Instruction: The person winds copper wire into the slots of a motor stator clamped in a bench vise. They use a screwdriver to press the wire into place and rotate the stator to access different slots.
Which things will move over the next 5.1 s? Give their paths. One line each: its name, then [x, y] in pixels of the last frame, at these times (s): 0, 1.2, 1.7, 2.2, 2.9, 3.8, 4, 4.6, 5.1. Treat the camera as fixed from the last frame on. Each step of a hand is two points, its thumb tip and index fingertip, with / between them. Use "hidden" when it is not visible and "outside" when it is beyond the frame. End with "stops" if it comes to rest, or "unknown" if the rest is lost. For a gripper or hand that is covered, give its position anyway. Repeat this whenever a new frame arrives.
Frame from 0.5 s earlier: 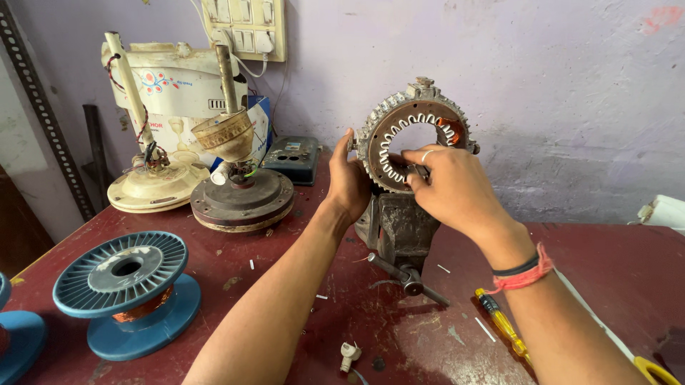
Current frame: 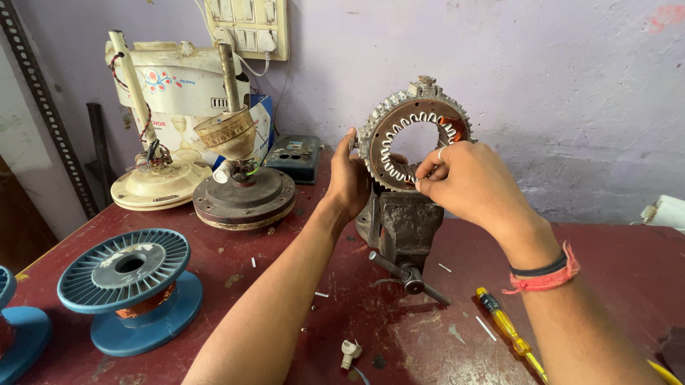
thin copper wire strand: [414, 182] [428, 169] [430, 166] [431, 195] [437, 217] [397, 257] [400, 263] [446, 293] [490, 249]
left hand: [351, 130]/[401, 156] [349, 132]/[391, 155] [350, 132]/[387, 154] [352, 134]/[386, 154] [365, 145]/[404, 158] [392, 251]/[389, 261] [397, 275]/[396, 273] [398, 314]/[398, 321] [397, 201]/[332, 173]
right hand: [426, 182]/[422, 175] [437, 164]/[430, 159] [432, 168]/[430, 168] [434, 210]/[438, 212] [426, 264]/[434, 252] [406, 306]/[407, 265] [408, 313]/[406, 272] outside/[415, 322] [516, 273]/[512, 275]

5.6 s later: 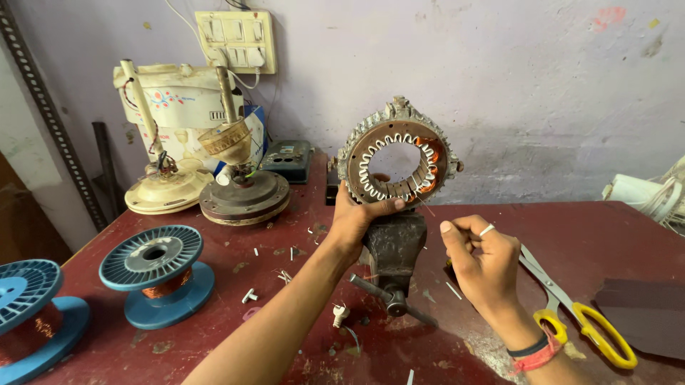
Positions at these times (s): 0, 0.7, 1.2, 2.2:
yellow screwdriver: [481, 300] [481, 300] [504, 270] [431, 111]
thin copper wire strand: [432, 213] [447, 225] hidden hidden
left hand: [401, 205]/[377, 175] [392, 203]/[377, 171] stops
right hand: [446, 224]/[448, 231] [466, 240]/[475, 239] [495, 238]/[501, 250] [415, 126]/[424, 112]

